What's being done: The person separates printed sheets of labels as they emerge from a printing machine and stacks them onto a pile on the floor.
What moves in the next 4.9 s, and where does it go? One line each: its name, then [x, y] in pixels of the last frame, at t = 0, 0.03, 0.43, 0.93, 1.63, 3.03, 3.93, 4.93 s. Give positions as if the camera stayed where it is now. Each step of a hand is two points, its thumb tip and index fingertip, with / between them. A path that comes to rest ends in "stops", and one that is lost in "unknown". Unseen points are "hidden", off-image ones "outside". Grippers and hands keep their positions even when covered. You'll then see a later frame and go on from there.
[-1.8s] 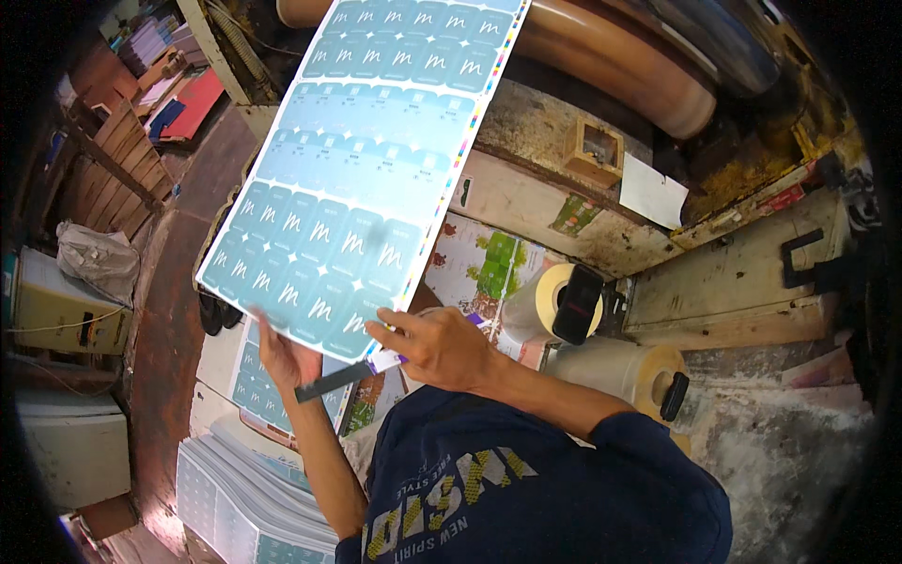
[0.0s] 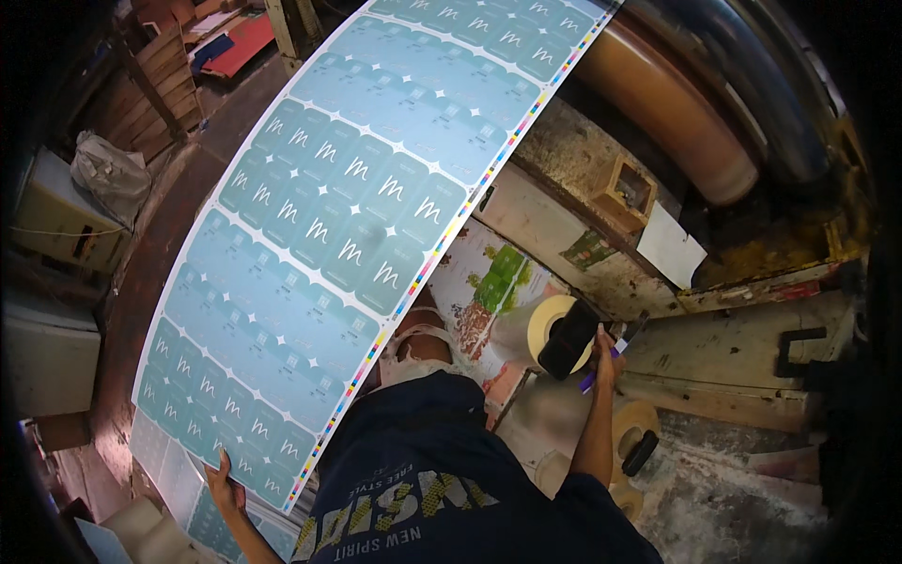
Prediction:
purple-handled knife: [615, 351] [616, 350] [638, 329] [584, 183] [548, 100] [589, 291] [618, 315] [581, 164]
blue printed label sheet: [345, 219] [344, 222] [348, 217] [319, 259] [332, 281] hidden hidden hidden
blue printed label sheet: [493, 21] [492, 25] [490, 26] [495, 20] outside [368, 145] [341, 181] [332, 222]
left hand: [224, 454]/[214, 441] [224, 455]/[214, 441] [230, 461]/[219, 446] [228, 472]/[220, 462] [236, 479]/[229, 473] [258, 307]/[241, 290] [230, 397]/[214, 382] [223, 442]/[211, 432]
right hand: [602, 327]/[600, 334] [603, 326]/[601, 333] [620, 304]/[625, 309] [591, 187]/[591, 173] [562, 111]/[549, 81] [559, 290]/[578, 282] [601, 299]/[602, 306] [585, 156]/[578, 150]

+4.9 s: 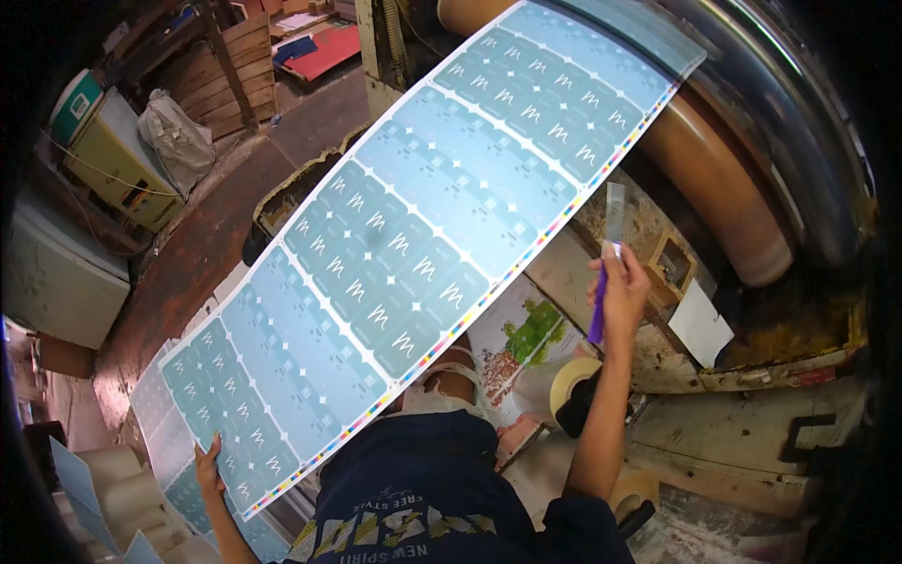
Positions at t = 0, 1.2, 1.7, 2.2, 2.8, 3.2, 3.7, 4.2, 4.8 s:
purple-handled knife: [609, 259] [533, 210] [517, 231] [432, 320] [603, 414] [607, 416] [654, 405] [689, 252] [617, 163]
blue printed label sheet: [374, 275] [314, 344] [359, 289] [310, 319] stops
blue printed label sheet: [557, 87] [523, 137] [495, 127] [488, 177] [436, 212] [419, 231] [424, 230] [446, 208] [421, 207]
left hand: [217, 441]/[208, 428] [221, 462]/[215, 455] [269, 365]/[257, 361] [347, 248]/[370, 236] [332, 285]/[324, 270] [308, 323]/[298, 307] [291, 344]/[283, 331] [280, 366]/[266, 358] [264, 380]/[248, 367]
right hand: [613, 251]/[608, 245] [562, 221]/[541, 197] [504, 253]/[507, 232] [466, 331]/[453, 292] [566, 418]/[597, 405] [573, 416]/[602, 405] [660, 380]/[652, 387] [692, 242]/[690, 237] [625, 152]/[627, 149]

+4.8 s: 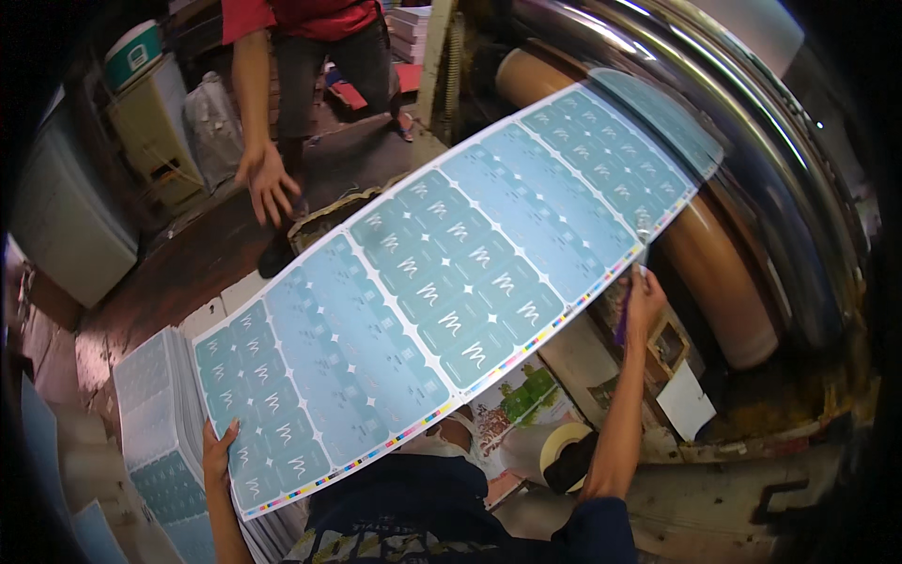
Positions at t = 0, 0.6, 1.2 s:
purple-handled knife: [633, 279] [712, 215] [644, 256]
blue printed label sheet: [416, 303] [366, 338] [101, 202]
blue printed label sheet: [617, 152] [650, 141] [593, 159]
left hand: [234, 421]/[226, 404] [176, 445]/[152, 429] [222, 529]/[198, 496]
right hand: [643, 267]/[647, 263] [696, 214]/[695, 204] [640, 259]/[639, 246]

